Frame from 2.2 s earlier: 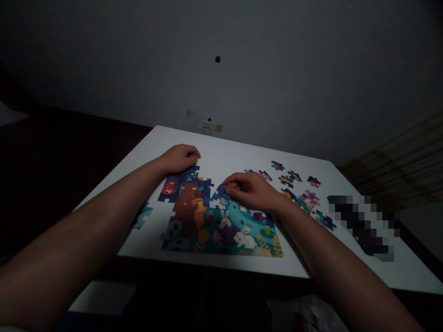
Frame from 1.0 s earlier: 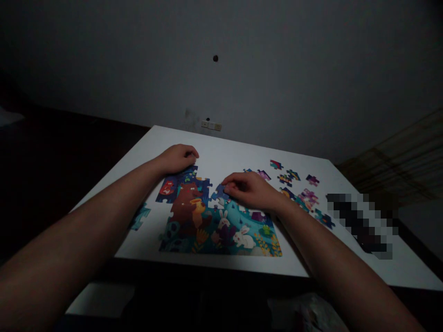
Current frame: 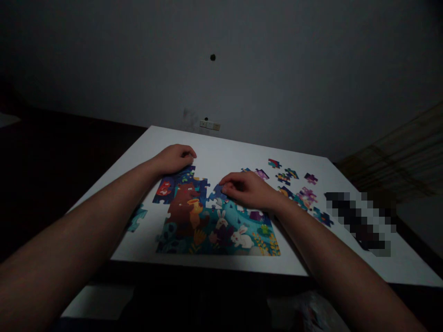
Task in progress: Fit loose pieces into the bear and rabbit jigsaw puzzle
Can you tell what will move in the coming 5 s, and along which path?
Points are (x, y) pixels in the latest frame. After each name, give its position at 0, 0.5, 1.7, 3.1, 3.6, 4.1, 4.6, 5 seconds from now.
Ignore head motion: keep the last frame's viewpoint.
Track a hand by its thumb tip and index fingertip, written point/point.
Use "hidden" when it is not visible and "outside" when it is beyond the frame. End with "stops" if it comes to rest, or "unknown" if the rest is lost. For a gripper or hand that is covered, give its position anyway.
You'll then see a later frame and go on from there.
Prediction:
dark blue jigsaw piece: (217, 195) (218, 194) (219, 194) (242, 197) (244, 198) (244, 198) (258, 202) (238, 187)
right hand: (224, 191)/(218, 189) (224, 191)/(219, 190) (224, 192)/(219, 189) (247, 199)/(243, 198) (247, 200)/(241, 198) (247, 202)/(240, 197) (262, 205)/(260, 204) (244, 188)/(241, 183)

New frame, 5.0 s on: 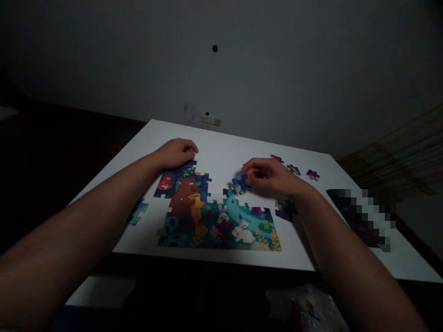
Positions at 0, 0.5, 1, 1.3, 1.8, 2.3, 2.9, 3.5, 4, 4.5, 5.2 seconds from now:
dark blue jigsaw piece: (239, 183) (216, 188) (214, 189) (214, 189) (222, 178) (216, 179) (213, 181) (229, 177) stops
right hand: (246, 183)/(243, 178) (224, 187)/(219, 179) (221, 191)/(217, 184) (221, 191)/(217, 185) (227, 176)/(223, 169) (221, 179)/(219, 175) (220, 181)/(212, 181) (234, 174)/(227, 173) (235, 175)/(223, 173) (232, 177)/(225, 173) (234, 176)/(230, 176)

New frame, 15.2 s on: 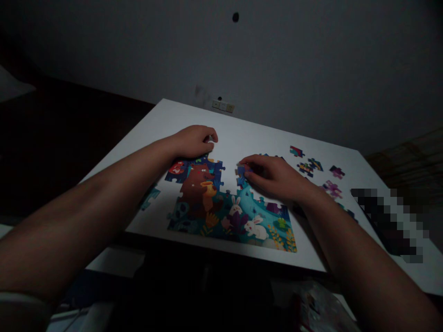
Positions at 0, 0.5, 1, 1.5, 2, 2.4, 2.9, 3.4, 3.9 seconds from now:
dark blue jigsaw piece: (242, 172) (242, 172) (243, 172) (255, 182) (258, 184) (258, 184) (256, 184) stops
right hand: (245, 175)/(238, 170) (246, 175)/(238, 169) (247, 172)/(239, 168) (257, 173)/(251, 176) (256, 176)/(255, 179) (255, 177)/(257, 180) (252, 178)/(254, 181) stops

